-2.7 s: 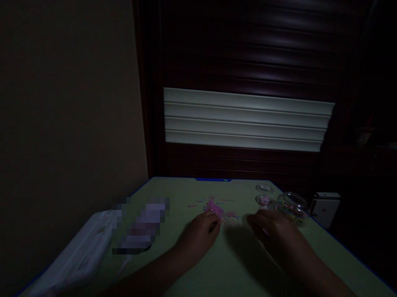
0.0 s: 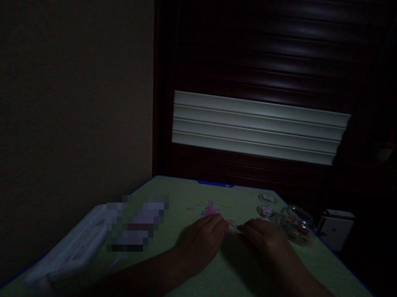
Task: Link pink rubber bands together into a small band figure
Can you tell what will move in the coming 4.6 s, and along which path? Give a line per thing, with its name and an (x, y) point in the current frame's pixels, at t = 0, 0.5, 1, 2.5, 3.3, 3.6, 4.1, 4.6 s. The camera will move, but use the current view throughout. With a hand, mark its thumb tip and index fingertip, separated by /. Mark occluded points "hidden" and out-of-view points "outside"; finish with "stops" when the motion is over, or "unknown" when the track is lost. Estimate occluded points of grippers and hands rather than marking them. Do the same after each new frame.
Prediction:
left hand: (223, 231)/(226, 233) (225, 236)/(227, 240) (222, 233)/(225, 236) (215, 233)/(220, 234) (218, 236)/(219, 239) (217, 237)/(219, 240) (218, 237)/(219, 240) (224, 236)/(225, 235)
right hand: (246, 235)/(237, 234) (251, 230)/(247, 237) (285, 229)/(270, 225) (249, 236)/(240, 241) (253, 235)/(243, 237) (251, 236)/(242, 238) (250, 237)/(242, 241) (249, 237)/(240, 241)

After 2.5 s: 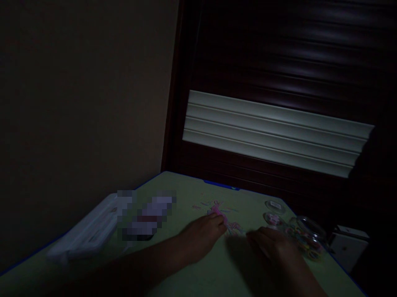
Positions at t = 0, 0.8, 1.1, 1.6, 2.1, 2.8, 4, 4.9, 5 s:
pink rubber band: hidden hidden hidden hidden (235, 232) (241, 241) (264, 225) hidden hidden
left hand: (220, 233)/(224, 235) (223, 237)/(224, 240) (221, 237)/(223, 240) (223, 237)/(223, 240) (229, 237)/(231, 236) (235, 247)/(237, 246) (230, 238)/(231, 238) (226, 234)/(227, 235) (225, 232)/(226, 235)
right hand: (255, 241)/(246, 245) (259, 240)/(249, 241) (257, 241)/(248, 242) (257, 242)/(248, 245) (255, 241)/(246, 244) (251, 248)/(247, 252) (282, 235)/(268, 227) (297, 240)/(280, 234) (296, 239)/(278, 229)

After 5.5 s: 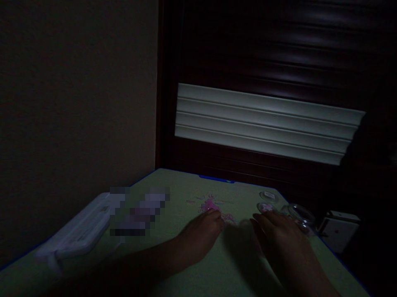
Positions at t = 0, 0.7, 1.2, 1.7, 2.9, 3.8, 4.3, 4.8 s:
left hand: (222, 227)/(223, 232) (218, 227)/(222, 229) (217, 226)/(225, 227) (224, 232)/(233, 228) (227, 234)/(232, 231) (225, 231)/(230, 229) (221, 221)/(223, 224) (220, 221)/(221, 223)
right hand: (260, 224)/(253, 224) (259, 229)/(252, 232) (258, 228)/(249, 230) (249, 232)/(238, 224) (254, 230)/(245, 235) (283, 232)/(267, 226) (262, 230)/(254, 232) (258, 230)/(253, 234)

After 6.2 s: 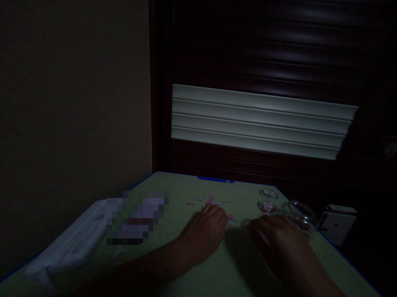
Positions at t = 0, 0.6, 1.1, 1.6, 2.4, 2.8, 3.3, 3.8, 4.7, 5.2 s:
left hand: (225, 225)/(226, 226) (232, 237)/(235, 235) (233, 238)/(237, 238) (233, 237)/(235, 238) (227, 233)/(229, 235) (225, 231)/(225, 234) (223, 230)/(221, 234) (227, 239)/(225, 241) (226, 227)/(232, 228) (229, 223)/(230, 225)
right hand: (255, 228)/(251, 235) (252, 235)/(247, 238) (252, 234)/(248, 242) (260, 232)/(254, 240) (286, 231)/(271, 229) (288, 233)/(272, 233) (279, 229)/(259, 223) (260, 231)/(251, 238) (254, 228)/(246, 231) (249, 234)/(245, 242)

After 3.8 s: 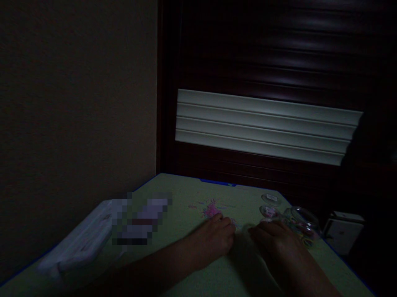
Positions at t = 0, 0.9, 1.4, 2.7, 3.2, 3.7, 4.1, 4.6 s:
pink rubber band: hidden (231, 228) (231, 232) (239, 235) hidden hidden hidden hidden
left hand: (229, 244)/(227, 246) (229, 232)/(234, 233) (232, 227)/(232, 230) (233, 234)/(236, 236) (231, 244)/(232, 249) (231, 246)/(230, 252) (231, 243)/(230, 250) (230, 243)/(229, 251)
right hand: (263, 237)/(253, 244) (257, 233)/(249, 236) (251, 240)/(248, 248) (252, 240)/(249, 247) (262, 239)/(255, 246) (293, 239)/(278, 235) (290, 240)/(273, 234) (285, 239)/(265, 228)

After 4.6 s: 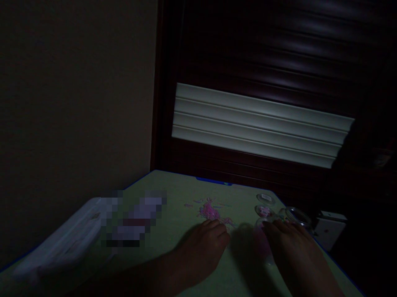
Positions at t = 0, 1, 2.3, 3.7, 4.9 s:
left hand: (226, 242)/(225, 250) (214, 251)/(220, 251) (229, 251)/(231, 250) (229, 248)/(231, 252) (228, 247)/(229, 251)
right hand: (279, 238)/(261, 227) (263, 239)/(253, 241) (251, 247)/(242, 253) (272, 239)/(259, 240) (269, 241)/(257, 242)

